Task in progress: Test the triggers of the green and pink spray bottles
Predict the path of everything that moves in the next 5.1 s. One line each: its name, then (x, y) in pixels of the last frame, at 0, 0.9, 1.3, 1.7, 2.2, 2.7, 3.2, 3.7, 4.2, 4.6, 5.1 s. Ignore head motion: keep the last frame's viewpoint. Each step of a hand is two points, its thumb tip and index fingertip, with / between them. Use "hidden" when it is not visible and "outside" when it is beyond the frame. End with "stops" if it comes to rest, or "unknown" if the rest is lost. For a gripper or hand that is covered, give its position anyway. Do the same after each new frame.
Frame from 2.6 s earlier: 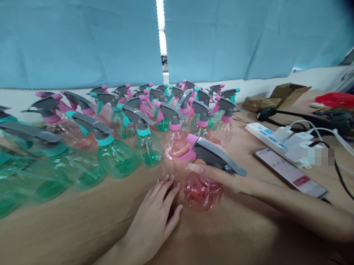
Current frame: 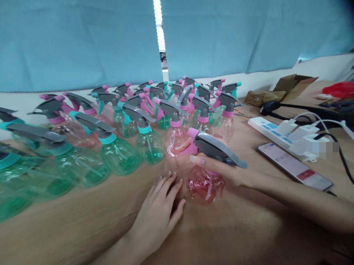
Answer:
pink spray bottle with grey and pink trigger head: (207, 172) (208, 172) (208, 172) (209, 173) (207, 173) (207, 173) (205, 171) (222, 168) (253, 123) (239, 119) (233, 118)
left hand: (182, 199)/(183, 183) (182, 200)/(183, 183) (182, 200)/(183, 182) (182, 199)/(183, 182) (182, 199)/(183, 182) (182, 199)/(183, 184) (181, 198)/(182, 183) (180, 194)/(181, 178) (205, 187)/(207, 173) (224, 180)/(225, 168) (233, 173)/(236, 163)
right hand: (189, 166)/(190, 157) (191, 162)/(197, 161) (192, 158)/(202, 159) (192, 164)/(200, 162) (190, 165)/(179, 145) (191, 163)/(189, 157) (191, 169)/(195, 163) (234, 178)/(227, 163) (267, 112)/(269, 117) (248, 107)/(249, 112) (241, 108)/(243, 110)

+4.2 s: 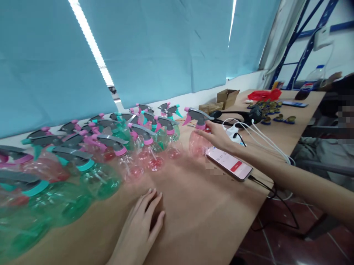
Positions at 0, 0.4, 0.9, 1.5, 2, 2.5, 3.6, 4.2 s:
pink spray bottle with grey and pink trigger head: (199, 136) (192, 133) (188, 132) (184, 138) stops
left hand: (160, 211)/(161, 195) (178, 197)/(179, 184) (186, 187)/(189, 176) (176, 199)/(181, 186) outside unknown
right hand: (194, 130)/(200, 132) (187, 127)/(191, 129) (183, 128)/(187, 128) (195, 142)/(198, 132) (99, 250)/(95, 231) outside outside outside

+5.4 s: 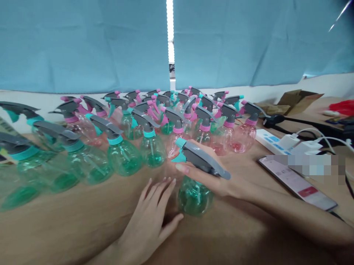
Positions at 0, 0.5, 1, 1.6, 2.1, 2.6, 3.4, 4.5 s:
right hand: (178, 169)/(190, 165) (180, 167)/(197, 168) unknown

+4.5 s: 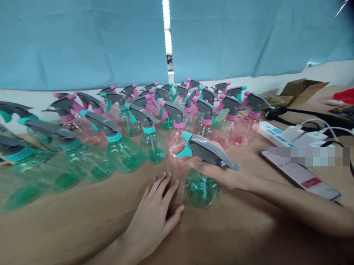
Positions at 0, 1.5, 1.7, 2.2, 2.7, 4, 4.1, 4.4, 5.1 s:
right hand: (196, 168)/(177, 152) (197, 169)/(180, 161) (195, 169)/(188, 166) (193, 168)/(190, 164) (191, 167)/(182, 168) (192, 167)/(177, 157) (192, 167)/(176, 157) (196, 169)/(190, 165) (196, 168)/(200, 165)

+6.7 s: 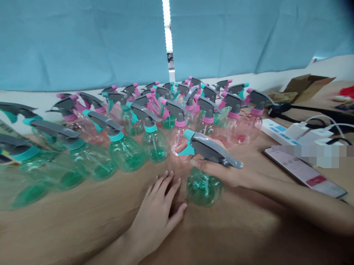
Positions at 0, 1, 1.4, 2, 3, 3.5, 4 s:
green spray bottle with grey and teal trigger head: (206, 174) (207, 174) (206, 173) (206, 173) (174, 195) outside outside
left hand: (182, 203)/(181, 180) (183, 203)/(181, 181) (182, 203)/(181, 181) (182, 202)/(181, 179) (177, 219)/(170, 187) outside outside
right hand: (198, 165)/(199, 167) (198, 162)/(199, 160) (192, 160)/(187, 156) (189, 161)/(181, 155) (151, 178)/(147, 161) unknown

